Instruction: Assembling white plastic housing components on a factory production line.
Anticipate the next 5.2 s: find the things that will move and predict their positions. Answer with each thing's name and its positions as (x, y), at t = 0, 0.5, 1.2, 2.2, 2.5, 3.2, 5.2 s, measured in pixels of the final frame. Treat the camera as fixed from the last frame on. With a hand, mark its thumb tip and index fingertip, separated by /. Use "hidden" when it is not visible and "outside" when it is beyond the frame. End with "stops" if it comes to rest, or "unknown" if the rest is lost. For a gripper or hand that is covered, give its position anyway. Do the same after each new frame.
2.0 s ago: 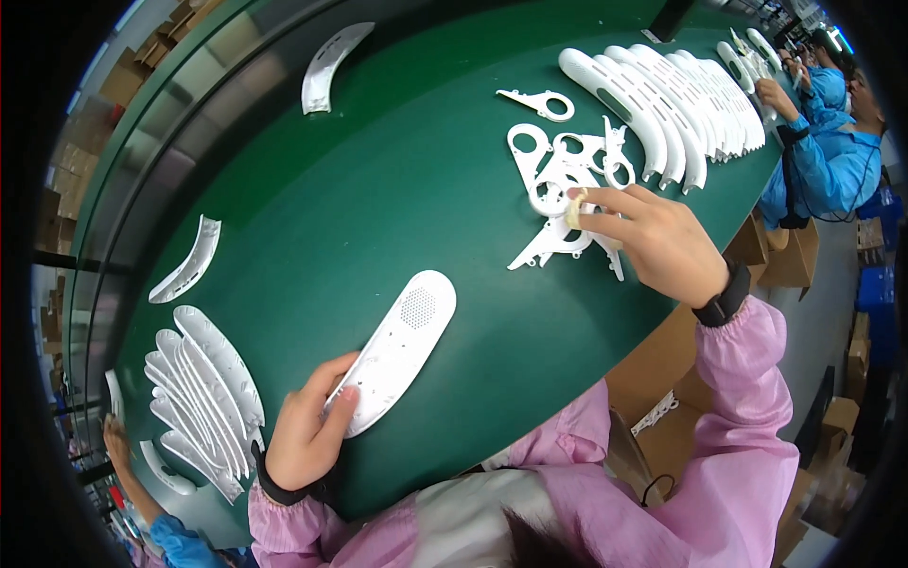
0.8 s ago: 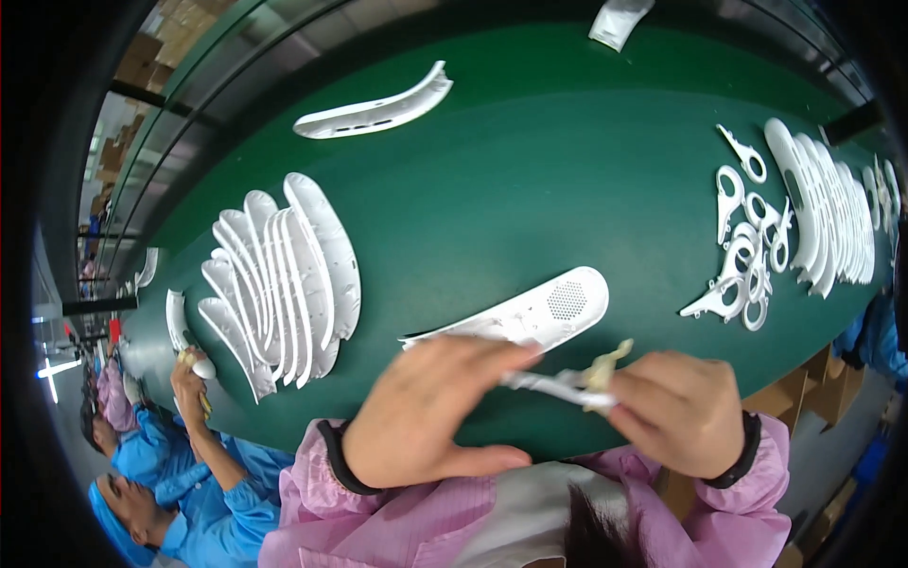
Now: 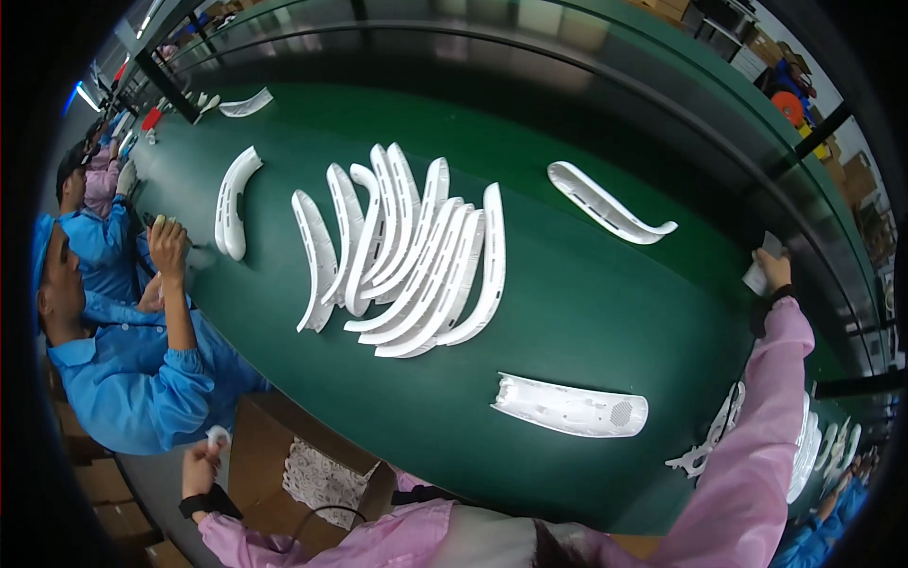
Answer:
white curved housing shell with grille: (570, 408) (570, 408) (570, 408) (570, 408) (570, 408) (592, 433) (593, 431)
white curved housing shell with grille: (762, 266) (604, 205) (639, 163) (500, 295) stops
white curved housing shell with grille: (606, 209) hidden hidden (550, 278) (544, 296) stops
white ring bracket: hidden hidden hidden hidden (716, 464) (716, 464) (688, 437)
left hand: (211, 454)/(218, 458) (302, 482)/(306, 486) (300, 267)/(299, 237) (358, 287)/(376, 239) (511, 435)/(584, 378) (542, 444)/(597, 403) (529, 449)/(601, 405)
right hand: (745, 244)/(763, 242) (640, 250)/(634, 198) (666, 211)/(671, 173) (524, 294)/(540, 329) (717, 398)/(717, 363) (671, 481)/(679, 468) (678, 481)/(686, 457)

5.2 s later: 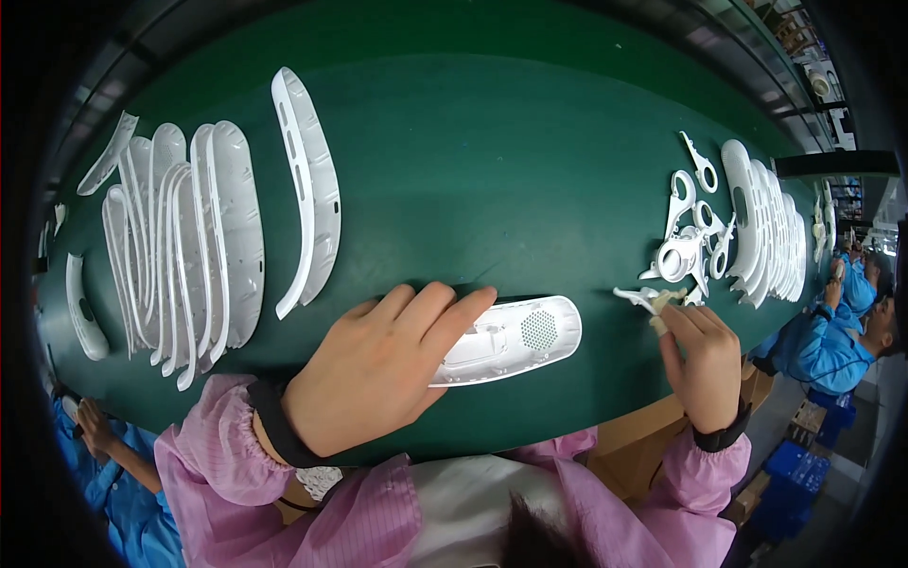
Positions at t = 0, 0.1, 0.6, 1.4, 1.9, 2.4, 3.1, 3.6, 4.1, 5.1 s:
white curved housing shell with grille: (485, 342) (488, 342) (486, 343) (505, 333) (562, 326) (751, 200) (779, 233) (806, 254) (806, 254) hidden
white curved housing shell with grille: (312, 192) (312, 192) (312, 192) (312, 192) (312, 192) (312, 192) (312, 192) (312, 181) (376, 218) (450, 285)
white ring bracket: (648, 298) (602, 310) (536, 309) (582, 316) hidden hidden hidden hidden hidden hidden
white ring bracket: hidden hidden hidden hidden (749, 264) (749, 264) (749, 264) (749, 264) (749, 264) (496, 375)
nested stack of white housing shells: (766, 227) (766, 227) (766, 227) (766, 227) (766, 227) (766, 227) (798, 255) stops
left hand: (427, 385)/(486, 292) (422, 383)/(485, 288) (411, 365)/(487, 282) (430, 372)/(495, 309) (449, 430)/(481, 332) (448, 379)/(446, 367) (402, 336)/(394, 331) (318, 260)/(276, 229) (328, 306)/(317, 296) (477, 407)/(474, 391)
right hand: (661, 338)/(659, 306) (625, 351)/(624, 317) (550, 358)/(552, 329) (533, 369)/(544, 337) (516, 363)/(534, 267) (738, 209)/(747, 173) (773, 243)/(782, 218) (701, 269)/(743, 236) (718, 270)/(733, 223) (504, 395)/(565, 287)

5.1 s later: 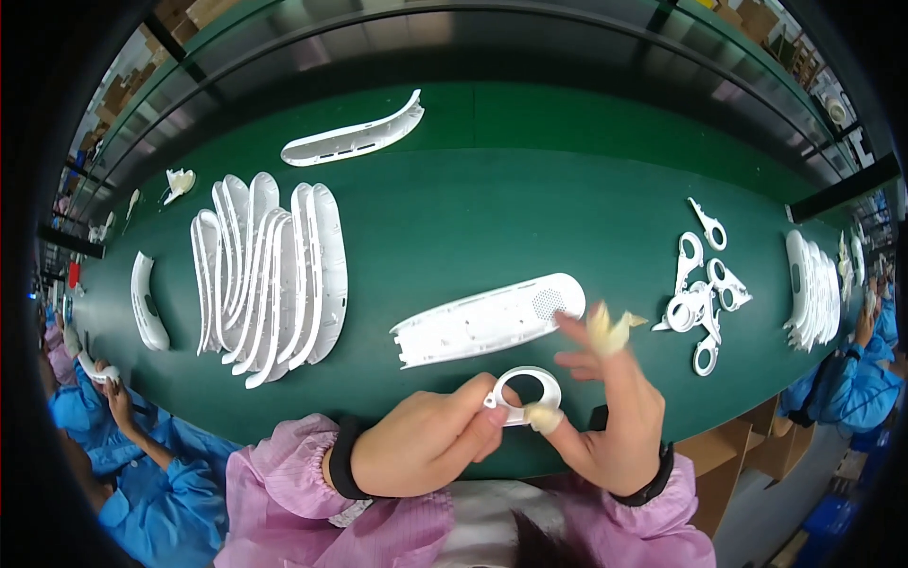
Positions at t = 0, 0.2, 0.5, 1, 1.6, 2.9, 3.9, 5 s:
white curved housing shell with grille: (487, 321) (487, 321) (497, 323) (503, 331) (497, 329) (552, 368) (787, 281) (787, 281)
white ring bracket: (519, 396) (509, 407) (567, 349) (544, 301) (536, 306) hidden hidden hidden
white curved housing shell with grille: (357, 138) (357, 138) (357, 138) (357, 138) (357, 138) (357, 138) (357, 138) (596, 141)
white ring bracket: (725, 281) (725, 281) (725, 281) (725, 281) (725, 281) (725, 281) (708, 281) (745, 335)
left hand: (503, 421)/(502, 414) (486, 424)/(479, 436) (479, 385)/(458, 292) (463, 371)/(467, 306) (472, 373)/(491, 312) (492, 468)/(519, 373) (483, 249)/(499, 211) (547, 134)/(540, 129)
right hand: (525, 411)/(569, 321) (531, 450)/(521, 428) (582, 372)/(598, 359) (567, 330)/(567, 312) (536, 362)/(553, 324) (543, 387)/(584, 302) (722, 318)/(726, 297) (738, 357)/(744, 348)

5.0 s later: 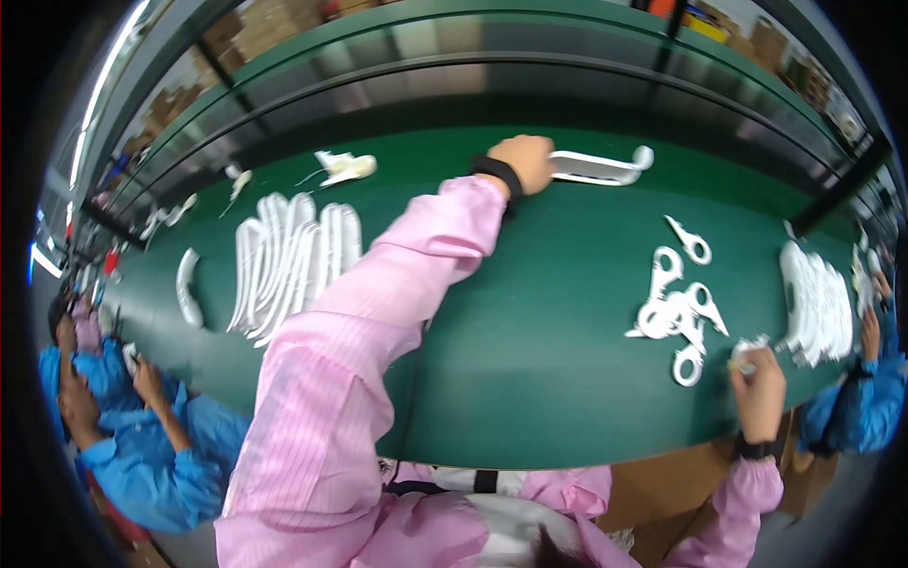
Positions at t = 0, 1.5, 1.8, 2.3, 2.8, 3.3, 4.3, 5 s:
white curved housing shell with grille: (589, 168) (476, 356) (489, 359) (472, 357) stops
white ring bracket: (749, 351) (524, 314) (567, 313) (552, 337) (510, 339) (503, 340) (498, 335) (501, 342)
left hand: (546, 165)/(542, 160) (448, 396)/(449, 327) (462, 401)/(463, 328) (469, 405)/(466, 335) (473, 411)/(466, 338) (472, 411)/(475, 331) (460, 400)/(492, 340) (462, 394)/(487, 341)
right hand: (739, 371)/(745, 361) (566, 365)/(556, 322) (587, 362)/(582, 336) (584, 370)/(588, 344) (544, 381)/(545, 363) (530, 382)/(537, 360) (535, 384)/(524, 356) (519, 387)/(514, 358)

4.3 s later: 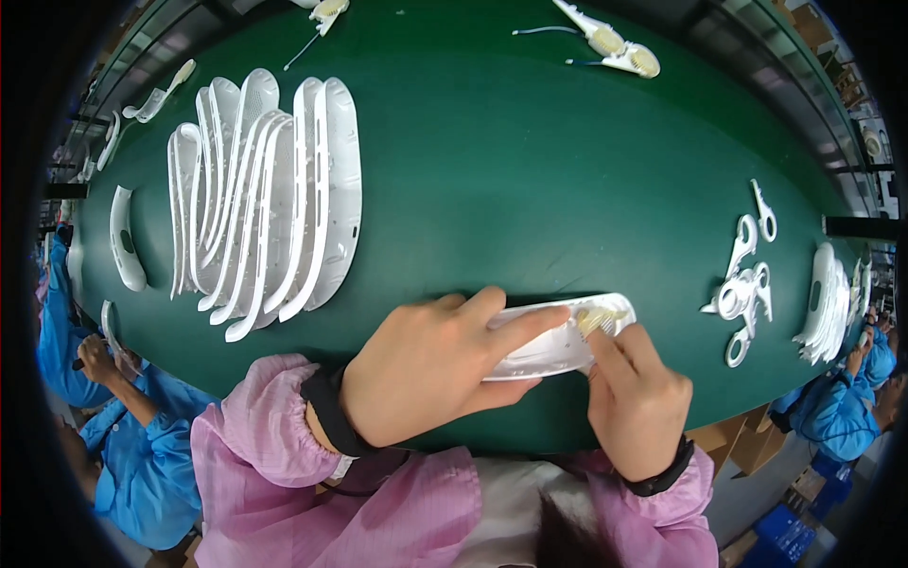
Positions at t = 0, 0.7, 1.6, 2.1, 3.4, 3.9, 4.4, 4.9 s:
white curved housing shell with grille: (546, 338) (539, 342) (534, 335) (540, 349) (545, 344) (543, 347) (612, 325) (750, 271)
left hand: (509, 383)/(565, 312) (514, 378)/(562, 317) (493, 374)/(542, 317) (496, 380)/(554, 323) (505, 386)/(536, 325) (487, 391)/(525, 330) (529, 462)/(574, 333) (508, 400)/(519, 374)
right hand: (600, 363)/(595, 331) (583, 367)/(587, 335) (583, 366)/(584, 345) (592, 373)/(608, 349) (581, 372)/(585, 342) (579, 375)/(579, 340) (583, 398)/(640, 299) (749, 333)/(787, 286)

